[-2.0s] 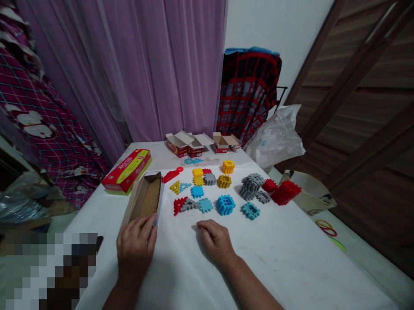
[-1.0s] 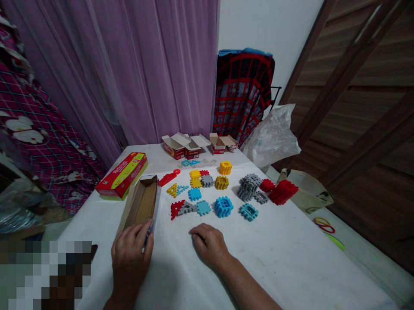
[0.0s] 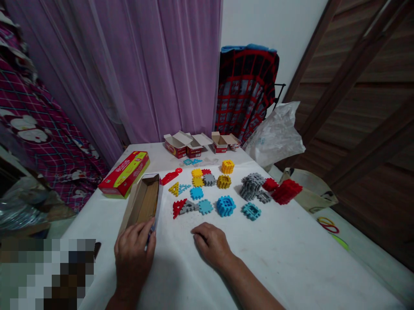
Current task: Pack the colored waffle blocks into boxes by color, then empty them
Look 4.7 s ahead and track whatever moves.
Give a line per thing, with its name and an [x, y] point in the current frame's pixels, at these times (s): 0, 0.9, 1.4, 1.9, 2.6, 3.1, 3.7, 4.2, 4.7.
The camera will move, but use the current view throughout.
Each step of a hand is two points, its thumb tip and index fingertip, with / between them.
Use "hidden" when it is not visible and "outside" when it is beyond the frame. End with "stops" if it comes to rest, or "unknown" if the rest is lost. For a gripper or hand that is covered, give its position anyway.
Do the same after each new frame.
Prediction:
left hand: [152, 232]/[152, 220] [152, 233]/[152, 221] [152, 232]/[152, 221] [152, 232]/[152, 221] [152, 233]/[152, 222] [151, 233]/[152, 221] [152, 233]/[152, 221] [152, 233]/[153, 220] [152, 232]/[133, 218]

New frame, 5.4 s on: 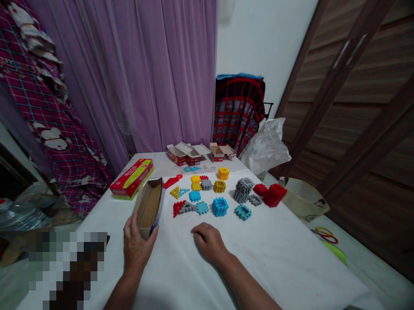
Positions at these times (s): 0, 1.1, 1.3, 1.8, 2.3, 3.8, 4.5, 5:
long open cardboard box: [149, 207] [156, 208] stops
small gray waffle block stack: [255, 200] [255, 200] [255, 200] [255, 200] [255, 198] [170, 187] [164, 196] [165, 194]
left hand: [155, 224]/[134, 210] [158, 226]/[136, 214] [159, 227]/[139, 214] [159, 226]/[140, 212] [159, 226]/[139, 214] [160, 231]/[141, 217] [160, 231]/[144, 216] [160, 231]/[145, 215]
right hand: [199, 236]/[191, 235] [202, 209]/[197, 200] [190, 212]/[188, 199] [204, 195]/[202, 187] [260, 196]/[259, 192] [168, 194]/[169, 178] [167, 194]/[167, 197] [165, 196]/[171, 199]

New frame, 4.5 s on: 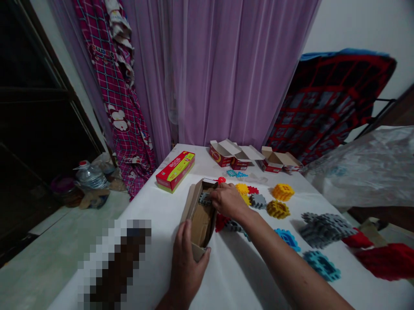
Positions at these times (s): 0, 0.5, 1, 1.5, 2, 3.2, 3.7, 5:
gray waffle block stack: hidden hidden hidden [329, 222] [327, 220] [204, 208] stops
gray waffle block stack: hidden hidden hidden hidden hidden [321, 224] [321, 224] [273, 206]
right hand: [213, 201]/[211, 203] [209, 201]/[213, 205] [208, 198]/[208, 201] [329, 192]/[321, 189] [321, 222]/[328, 210] [208, 213]/[203, 189] [213, 212]/[205, 212] [270, 215]/[268, 194]

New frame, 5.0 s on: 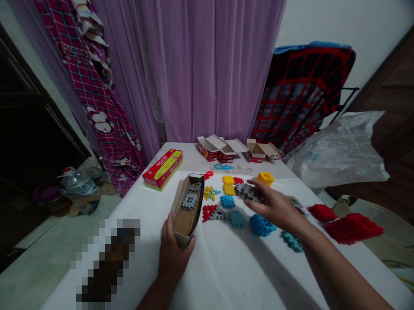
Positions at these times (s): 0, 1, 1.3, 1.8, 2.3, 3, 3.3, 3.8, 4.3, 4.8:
gray waffle block stack: [248, 193] [180, 222] [181, 222] [181, 221] [182, 218] [184, 223] stops
right hand: [247, 201]/[246, 182] [184, 230]/[190, 236] [183, 225]/[190, 229] [175, 235]/[181, 238] [181, 224]/[184, 228] [181, 219]/[186, 220] [182, 212]/[185, 216] [187, 208]/[188, 210] [300, 200]/[299, 190] unknown

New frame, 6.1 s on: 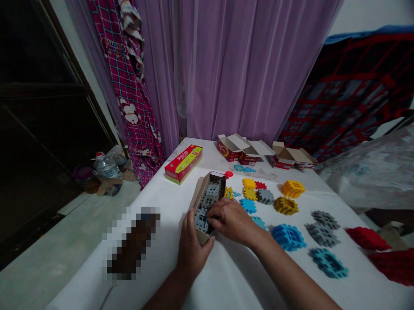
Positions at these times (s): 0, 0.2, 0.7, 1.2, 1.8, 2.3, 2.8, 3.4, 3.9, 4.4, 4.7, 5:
gray waffle block stack: [325, 220] [325, 220] [325, 220] [316, 215] [237, 188] [217, 175] [215, 176] [216, 180] [215, 183] stops
right hand: [212, 221]/[208, 222] [208, 219]/[207, 217] [320, 210]/[321, 203] [312, 216]/[316, 217] [242, 196]/[228, 184] [222, 182]/[220, 181] [217, 183]/[210, 168] [218, 181]/[212, 175] [217, 175]/[216, 177] [226, 172]/[222, 173] [268, 192]/[261, 192] [340, 216]/[332, 211]

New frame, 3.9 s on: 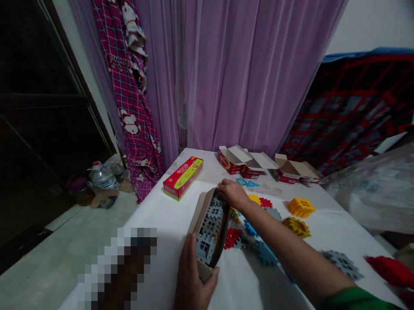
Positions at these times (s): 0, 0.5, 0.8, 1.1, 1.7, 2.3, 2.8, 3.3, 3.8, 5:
long open cardboard box: [209, 229] [214, 231] [225, 240] [248, 248] [251, 255] [233, 259] [226, 255] [232, 250] [330, 298] [357, 295]
gray waffle block stack: [341, 263] [341, 263] [341, 263] [341, 263] [334, 256] [256, 213] [218, 207] stops
left hand: [207, 264]/[194, 237] [206, 262]/[190, 236] [208, 259]/[187, 230] [212, 257]/[187, 226] [213, 260]/[189, 229] [211, 265]/[192, 237] [210, 266]/[191, 238] [211, 269]/[189, 236] [239, 235]/[237, 220] [278, 228]/[273, 211]
right hand: [220, 191]/[220, 193] [231, 188]/[227, 189] [279, 215]/[271, 213] [364, 246]/[352, 238] [332, 262]/[332, 249] [257, 224]/[254, 199] [221, 214]/[217, 190] [291, 244]/[277, 236] [413, 254]/[389, 241] outside

